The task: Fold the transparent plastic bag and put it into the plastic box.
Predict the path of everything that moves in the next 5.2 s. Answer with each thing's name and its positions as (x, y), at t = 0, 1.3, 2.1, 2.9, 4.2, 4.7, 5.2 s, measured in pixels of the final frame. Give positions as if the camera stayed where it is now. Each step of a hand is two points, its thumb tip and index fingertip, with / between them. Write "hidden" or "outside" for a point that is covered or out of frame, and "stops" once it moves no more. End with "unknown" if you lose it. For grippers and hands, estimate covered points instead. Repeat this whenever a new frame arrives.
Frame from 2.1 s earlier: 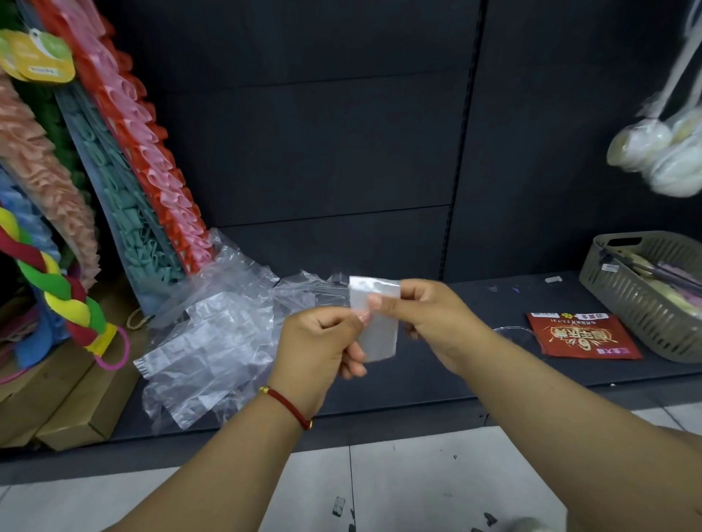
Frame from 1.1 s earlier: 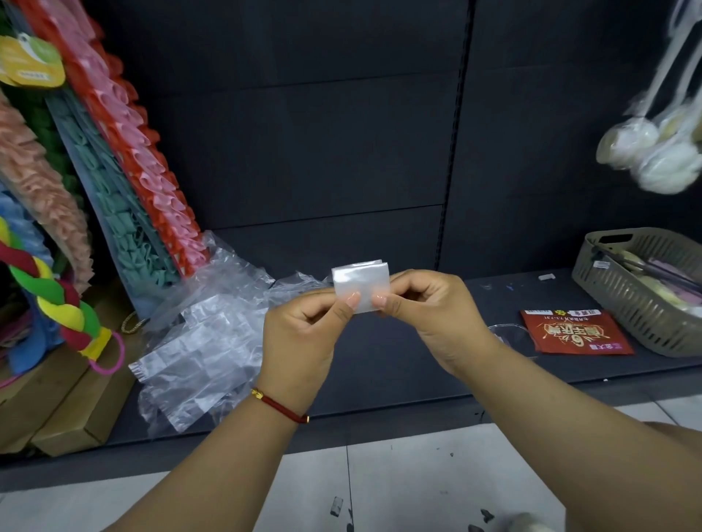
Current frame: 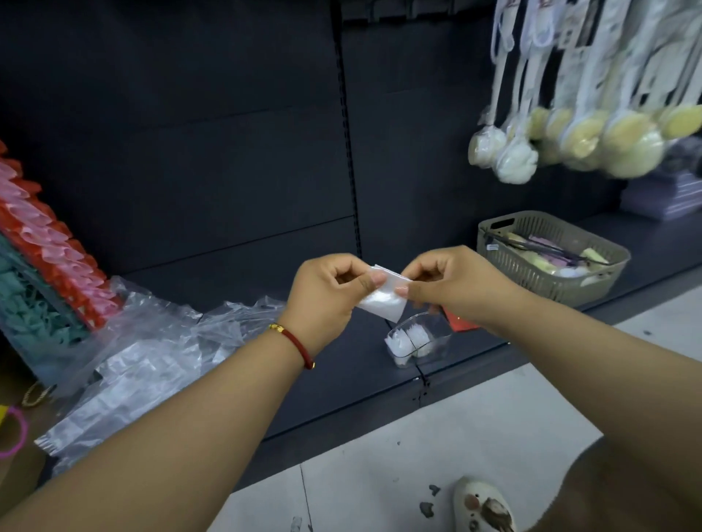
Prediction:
transparent plastic bag: (385, 295) (441, 321) (437, 324) (419, 325) (421, 331) stops
left hand: (380, 273)/(376, 287) (421, 337)/(423, 326) (416, 342)/(418, 334) (419, 352)/(426, 344) (422, 346)/(423, 339) (414, 348)/(415, 330) (330, 336)/(316, 322)
right hand: (393, 287)/(398, 293) (447, 317)/(450, 324) (443, 319)/(445, 325) (428, 324)/(432, 333) (429, 332)/(431, 337) (427, 330)/(432, 333) (350, 342)/(356, 337)

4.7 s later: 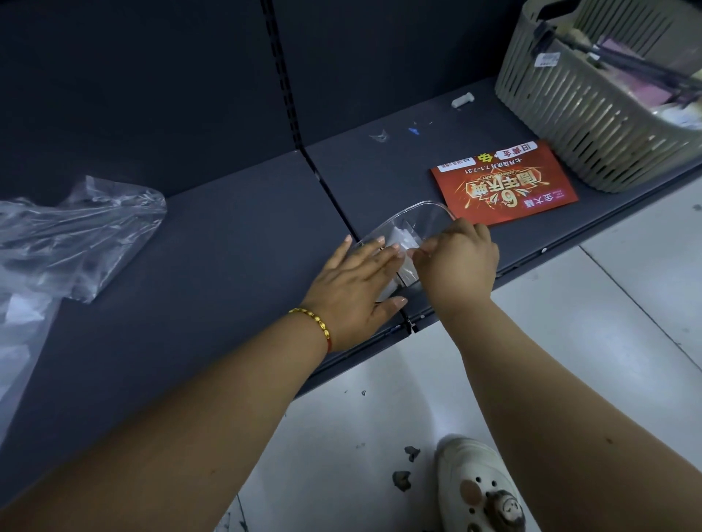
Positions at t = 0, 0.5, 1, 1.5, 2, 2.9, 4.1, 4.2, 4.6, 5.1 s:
transparent plastic bag: (93, 234) (93, 234) (91, 222) (97, 192) outside hidden hidden hidden hidden hidden
left hand: (401, 294)/(400, 244) (233, 265)/(203, 234) (101, 242)/(101, 253) (33, 183)/(53, 206) outside unknown
right hand: (421, 242)/(428, 246) (269, 287)/(284, 271) (191, 373)/(210, 310) (188, 342)/(218, 299) unknown

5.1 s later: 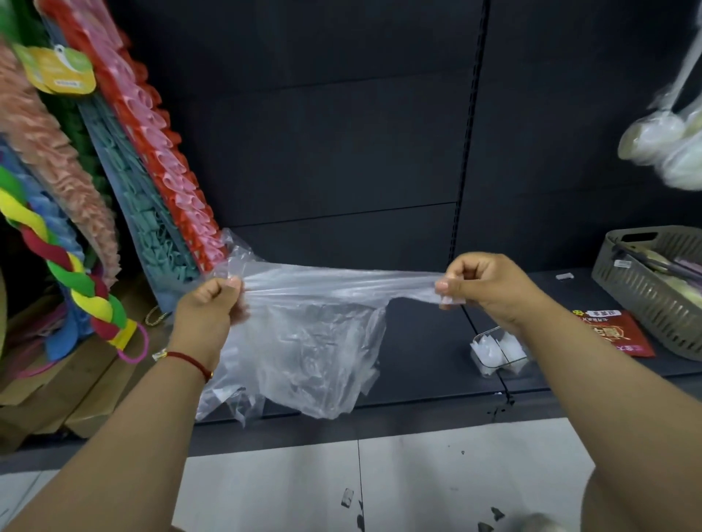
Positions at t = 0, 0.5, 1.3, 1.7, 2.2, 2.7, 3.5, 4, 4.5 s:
transparent plastic bag: (318, 327) (319, 305) (369, 325) (358, 321) (355, 321) (350, 302) (370, 336) (364, 329) (365, 313)
left hand: (235, 279)/(244, 292) (254, 289)/(263, 295) (299, 317)/(308, 317) (262, 313)/(273, 313) (276, 315)/(269, 317) (264, 256)/(264, 275) (303, 315)/(303, 296) (297, 307)/(295, 308) (289, 275)/(291, 289)
right hand: (434, 287)/(446, 289) (365, 357)/(364, 335) (406, 306)/(405, 308) (456, 258)/(433, 260) (452, 266)/(449, 272) (420, 277)/(410, 265) (419, 281)/(427, 257) (423, 287)/(418, 289) (432, 259)/(437, 275)

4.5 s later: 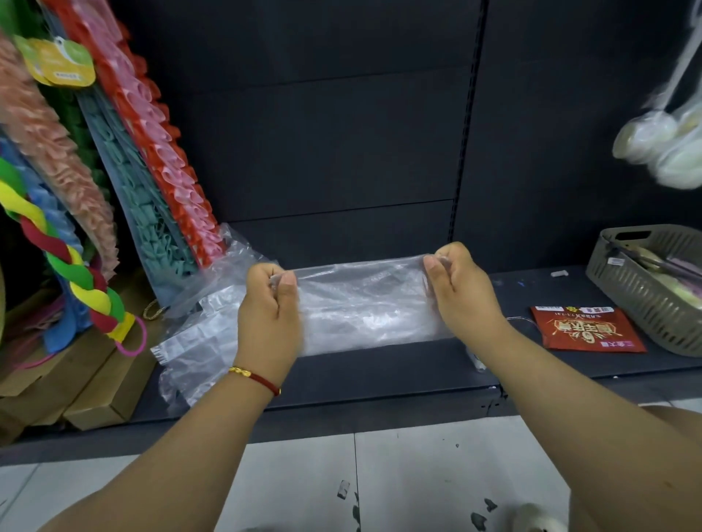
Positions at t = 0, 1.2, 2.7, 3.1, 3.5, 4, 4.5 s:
transparent plastic bag: (362, 305) (350, 305) (362, 330) (369, 343) (388, 338) (378, 330) (379, 324)
left hand: (287, 267)/(289, 281) (293, 300)/(290, 288) (342, 277)/(352, 292) (357, 305)/(366, 314) (336, 261)/(374, 294) (333, 272)/(363, 278) (369, 308)/(371, 278)
right hand: (428, 253)/(432, 269) (405, 297)/(400, 286) (361, 320)/(367, 328) (372, 301)/(369, 317) (381, 284)/(378, 300) (375, 297)/(385, 310) (371, 302)/(377, 301)

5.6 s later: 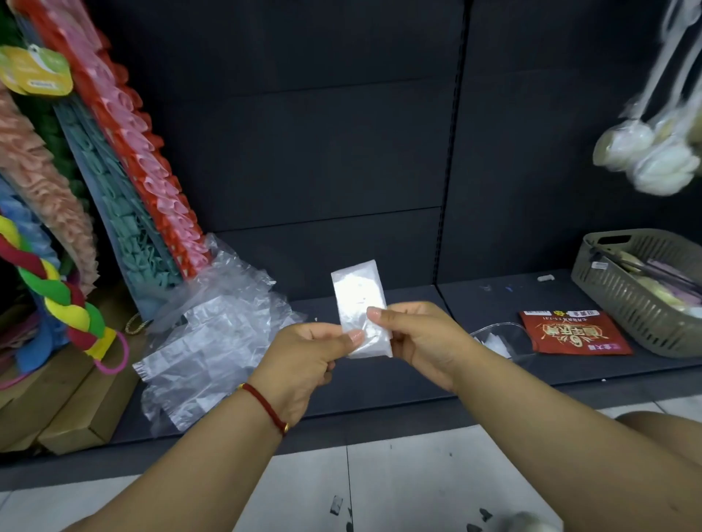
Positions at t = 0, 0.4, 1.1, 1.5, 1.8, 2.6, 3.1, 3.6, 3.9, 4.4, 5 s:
transparent plastic bag: (361, 308) (365, 314) (354, 303) (352, 306) (356, 311) (383, 325) (410, 318) (474, 352) (534, 354) (533, 335) (515, 331)
left hand: (362, 333)/(361, 343) (363, 332)/(349, 331) (346, 312)/(355, 321) (358, 308)/(360, 315) (356, 305)/(338, 339) (367, 289)/(366, 322) (388, 287)/(400, 314) (470, 319)/(475, 335) (487, 326)/(477, 351) (491, 365)/(487, 340) (507, 368)/(509, 347)
right hand: (367, 312)/(355, 328) (363, 335)/(359, 294) (360, 317)/(364, 308) (369, 318)/(373, 324) (362, 311)/(373, 309) (383, 297)/(384, 324) (413, 292)/(411, 314) (468, 339)/(476, 347) (541, 354)/(550, 361) (543, 340)/(542, 347) (524, 335)/(528, 348)

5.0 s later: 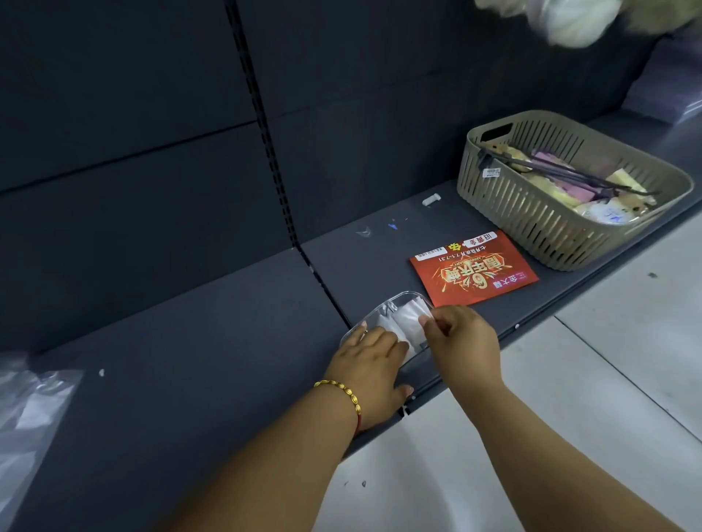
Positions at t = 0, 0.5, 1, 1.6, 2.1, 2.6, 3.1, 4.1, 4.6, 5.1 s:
transparent plastic bag: (414, 319) (413, 317) (399, 326) (391, 332) (386, 332) (381, 354) (381, 354) (381, 354) hidden hidden
transparent plastic bag: (24, 433) (24, 433) (24, 433) (24, 433) (24, 433) (24, 433) outside outside hidden hidden
left hand: (412, 377)/(409, 335) (405, 375)/(405, 342) (401, 381)/(407, 344) (390, 384)/(390, 329) (380, 385)/(367, 328) (146, 519)/(116, 473) outside outside unknown
right hand: (427, 316)/(435, 336) (428, 319)/(430, 330) (414, 326)/(414, 332) (407, 349)/(409, 347) (401, 328)/(406, 336) (170, 507)/(192, 450) outside/(110, 510) outside/(6, 438) unknown

